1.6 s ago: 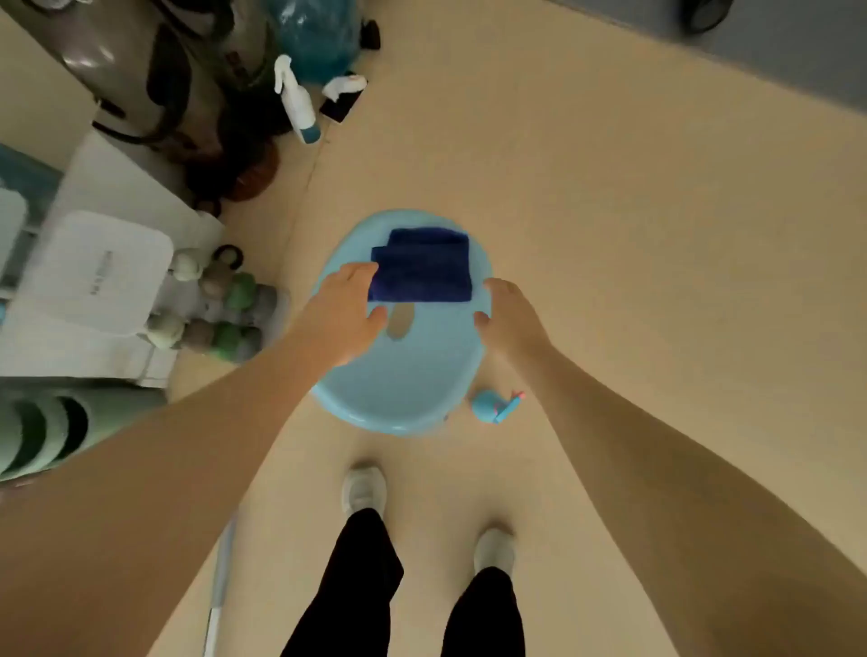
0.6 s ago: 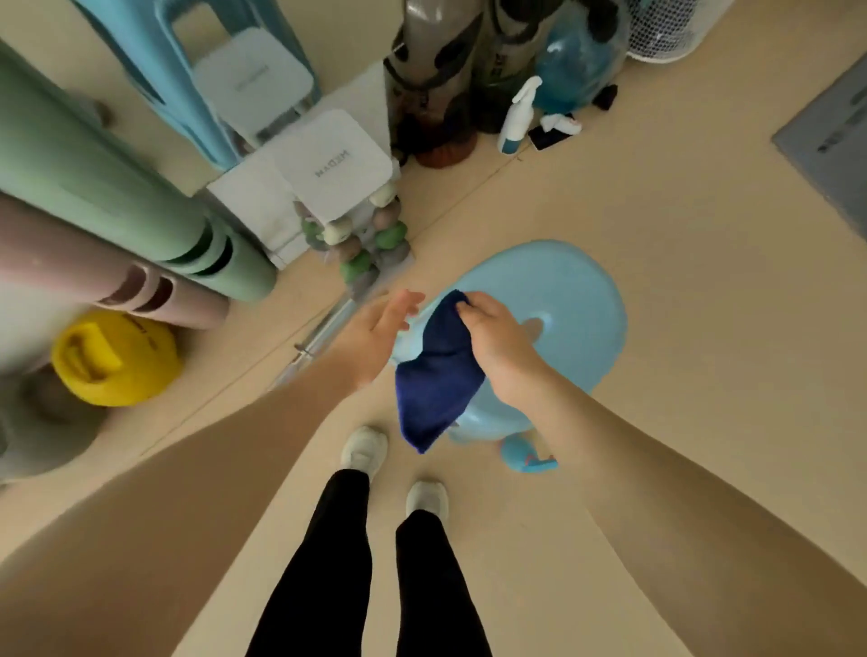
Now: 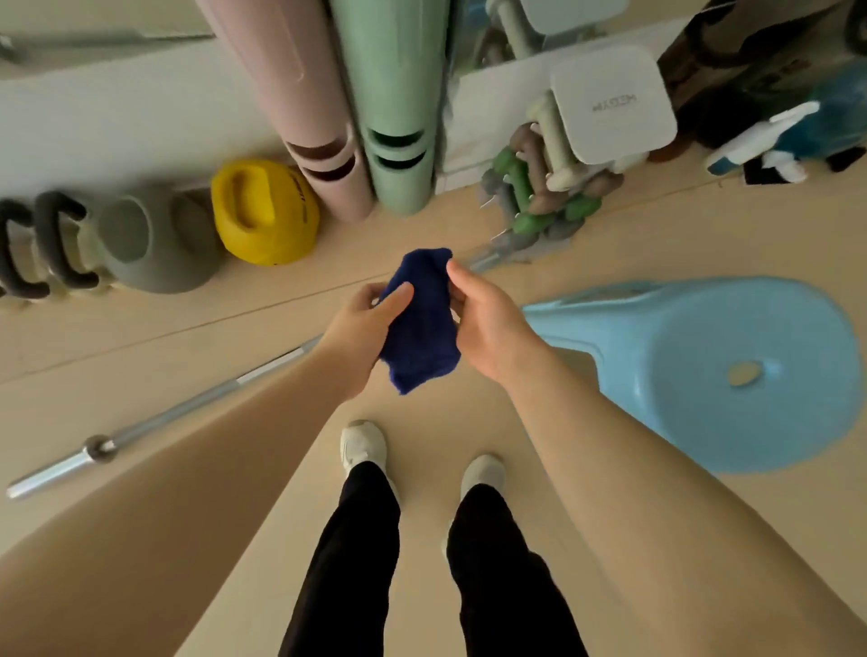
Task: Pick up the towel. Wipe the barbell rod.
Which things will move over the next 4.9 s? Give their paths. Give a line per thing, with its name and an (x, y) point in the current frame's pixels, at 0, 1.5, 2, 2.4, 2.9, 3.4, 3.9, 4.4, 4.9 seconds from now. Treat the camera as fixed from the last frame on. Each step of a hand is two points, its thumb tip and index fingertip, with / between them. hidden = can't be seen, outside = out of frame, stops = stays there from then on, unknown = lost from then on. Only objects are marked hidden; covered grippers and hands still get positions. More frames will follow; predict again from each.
dark blue towel: (420, 320) (473, 254) (474, 253) (455, 259) (490, 246) (470, 269) (465, 274) (488, 261) (463, 270)
steel barbell rod: (271, 366) (347, 327) (343, 325) (342, 322) (347, 320) (351, 333) (340, 347) (341, 343) (339, 340)
left hand: (411, 285)/(409, 288) (446, 293)/(431, 268) (438, 291)/(425, 268) (435, 287)/(420, 264) (436, 286)/(424, 255) (444, 297)/(433, 272) (450, 309)/(433, 290) (448, 305)/(429, 282) (445, 298)/(426, 277)
right hand: (445, 263)/(418, 270) (475, 268)/(470, 257) (482, 266)/(475, 255) (465, 269)/(455, 256) (494, 263)/(490, 244) (474, 291)/(470, 278) (467, 286)/(465, 278) (489, 272)/(492, 264) (471, 295)/(465, 280)

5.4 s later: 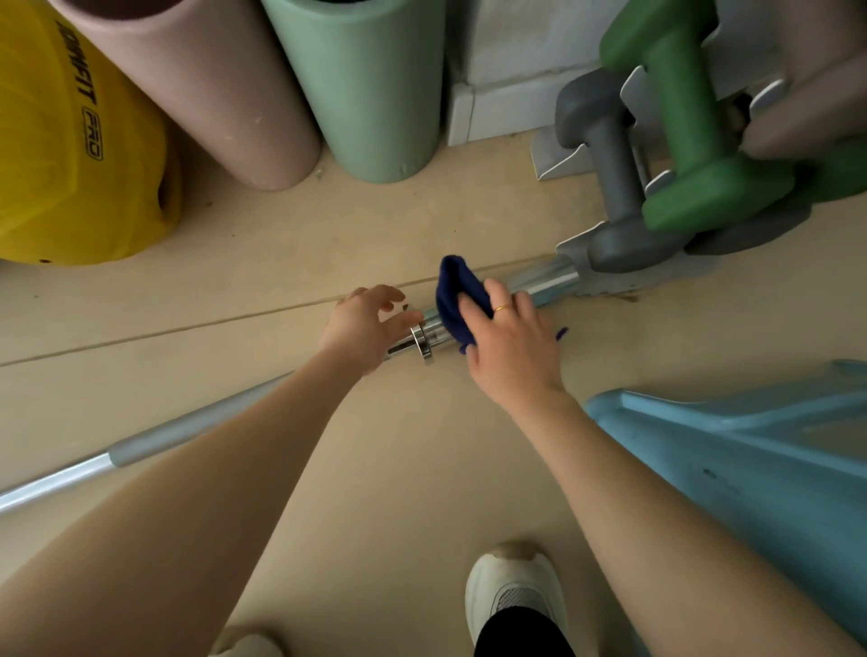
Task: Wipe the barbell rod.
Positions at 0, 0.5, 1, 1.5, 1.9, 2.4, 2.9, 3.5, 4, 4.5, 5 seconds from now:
dark blue towel: (463, 298) (473, 288) (539, 268) (440, 308) (517, 260) (511, 269) (512, 229) (401, 275) (366, 269) (361, 372) (350, 405)
steel barbell rod: (163, 439) (158, 424) (164, 425) (158, 424) (155, 398) (149, 389) (140, 393) (121, 401) outside outside (19, 504)
left hand: (419, 308)/(402, 296) (432, 330)/(413, 272) (435, 339)/(418, 279) (430, 330)/(416, 282) (422, 311)/(395, 259) (420, 311)/(392, 252) (422, 311)/(395, 252) (409, 305)/(386, 267) (282, 337)/(254, 289) (207, 401)/(183, 359) (216, 447)/(217, 431)
right hand: (479, 347)/(470, 303) (483, 328)/(476, 284) (550, 304)/(542, 262) (462, 373)/(437, 319) (527, 287)/(526, 229) (494, 296)/(529, 258) (509, 269)/(508, 230) (419, 295)/(404, 290) (380, 294)/(382, 296) (348, 351)/(353, 330) (344, 378)/(344, 355)

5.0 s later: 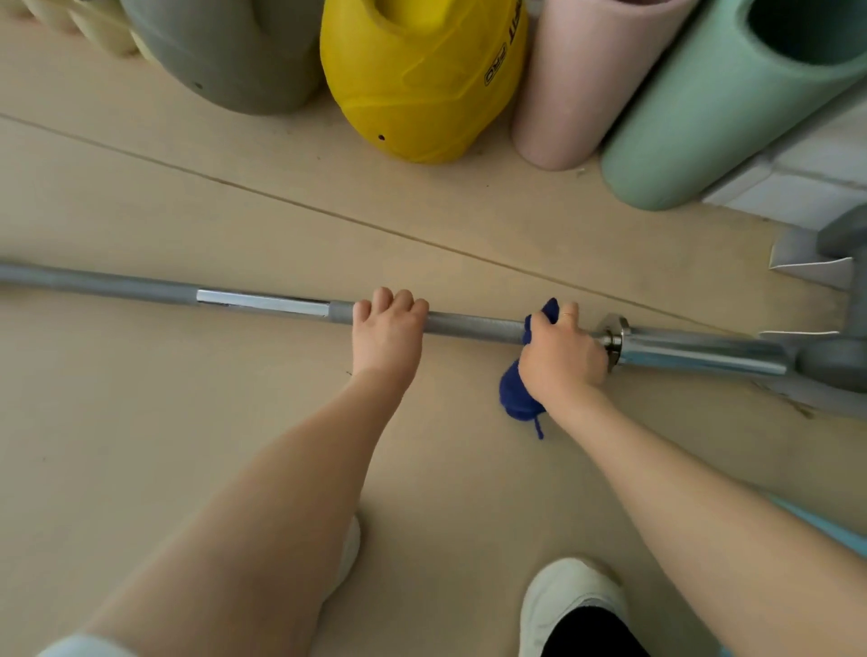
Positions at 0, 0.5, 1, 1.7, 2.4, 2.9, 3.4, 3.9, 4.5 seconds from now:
dark blue towel: (526, 368) (454, 363) (529, 353) (544, 335) (550, 352) (548, 337) (497, 342) (472, 332) (459, 334)
left hand: (402, 342)/(411, 330) (404, 326)/(415, 312) (402, 337)/(411, 322) (402, 330)/(411, 313) (398, 331)/(412, 310) (397, 331)/(411, 310) (404, 333)/(410, 315) (400, 348)/(408, 327) (423, 316)/(425, 296)
right hand: (538, 343)/(540, 326) (468, 344)/(464, 319) (547, 332)/(544, 321) (550, 313)/(544, 295) (540, 350)/(538, 311) (515, 330)/(519, 311) (494, 315)/(505, 306) (474, 344)/(468, 312) (460, 345)/(460, 302)

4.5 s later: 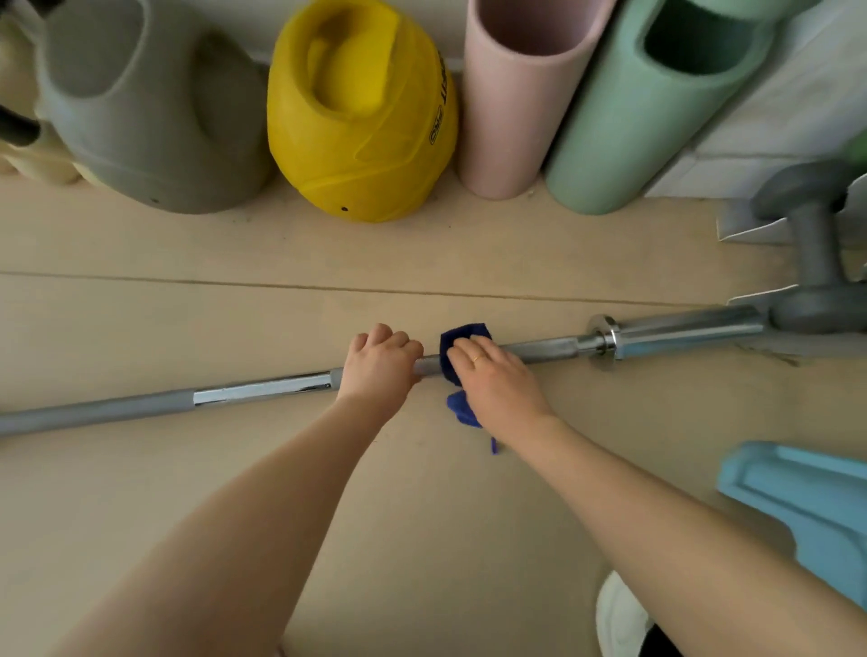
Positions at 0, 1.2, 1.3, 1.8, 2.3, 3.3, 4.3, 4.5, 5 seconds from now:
dark blue towel: (462, 373) (329, 398) (332, 392) (357, 397) (335, 397) (266, 405) (210, 432) (217, 433) (260, 412)
steel barbell rod: (264, 389) (284, 386) (282, 384) (286, 383) (286, 384) (256, 386) (266, 393) stops
left hand: (422, 364)/(419, 343) (202, 395)/(201, 371) (197, 396)/(201, 384) (198, 398)/(205, 387) (199, 397)/(205, 389) (206, 395)/(207, 386) (182, 406)/(182, 390) (187, 425)/(176, 409) (185, 420)/(180, 402)
right hand: (466, 383)/(455, 342) (329, 380)/(331, 362) (327, 354)/(335, 354) (372, 431)/(357, 377) (329, 351)/(346, 365) (267, 416)/(268, 380) (231, 455)/(203, 391) (241, 450)/(215, 391) (244, 377)/(263, 384)

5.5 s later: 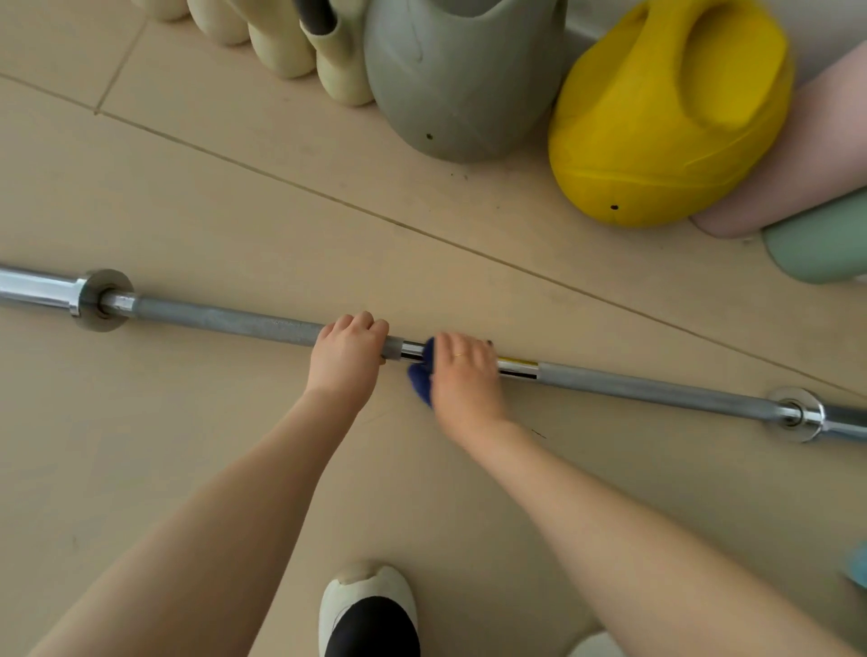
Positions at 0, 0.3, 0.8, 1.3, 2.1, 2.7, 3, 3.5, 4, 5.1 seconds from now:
dark blue towel: (425, 371) (484, 378) (548, 386) (653, 406) (627, 396) (697, 417) (623, 402) (553, 392) (408, 390) (354, 343)
steel barbell rod: (467, 360) (462, 355) (476, 356) (473, 355) (484, 355) (488, 359) (487, 358) (476, 355) (472, 357) (466, 351)
left hand: (376, 349)/(374, 335) (370, 345)/(373, 329) (495, 358)/(513, 338) (531, 369)/(552, 347) (537, 357)/(547, 352) (531, 357)/(540, 349) (531, 359)/(541, 337) (407, 352)/(421, 308) (355, 343)/(353, 315) (349, 347)/(364, 311)
right hand: (425, 377)/(442, 353) (483, 379)/(485, 344) (547, 382)/(541, 342) (673, 391)/(651, 358) (658, 363)/(651, 358) (734, 376)/(719, 372) (569, 359)/(559, 350) (573, 359)/(561, 349) (427, 360)/(417, 352) (372, 327)/(382, 285)

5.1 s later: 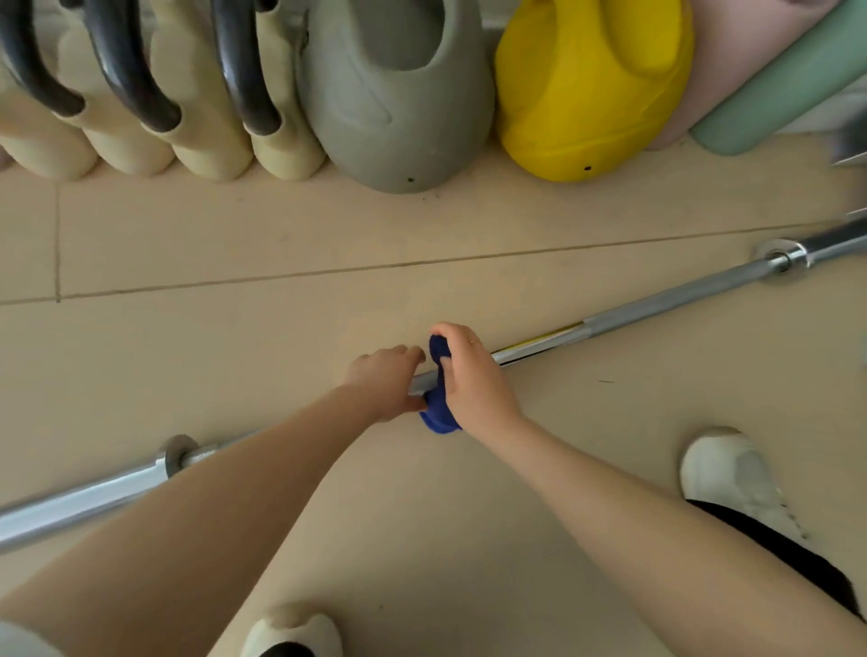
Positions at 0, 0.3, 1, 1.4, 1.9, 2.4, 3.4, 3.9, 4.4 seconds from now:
dark blue towel: (439, 390) (415, 371) (438, 372) (556, 327) (418, 377) (428, 381) (417, 369) (421, 369) (449, 351)
left hand: (428, 395)/(418, 357) (397, 393)/(391, 376) (390, 394)/(389, 376) (385, 393)/(388, 379) (369, 400)/(363, 381) (370, 405)/(367, 385) (347, 433)/(356, 408) (344, 445)/(356, 411) (348, 383)/(360, 367)
right hand: (448, 369)/(434, 328) (394, 353)/(420, 317) (462, 398)/(456, 381) (588, 351)/(577, 335) (399, 410)/(405, 391) (465, 426)/(455, 407) (434, 379)/(426, 350) (465, 408)/(434, 380) (468, 369)/(459, 344)

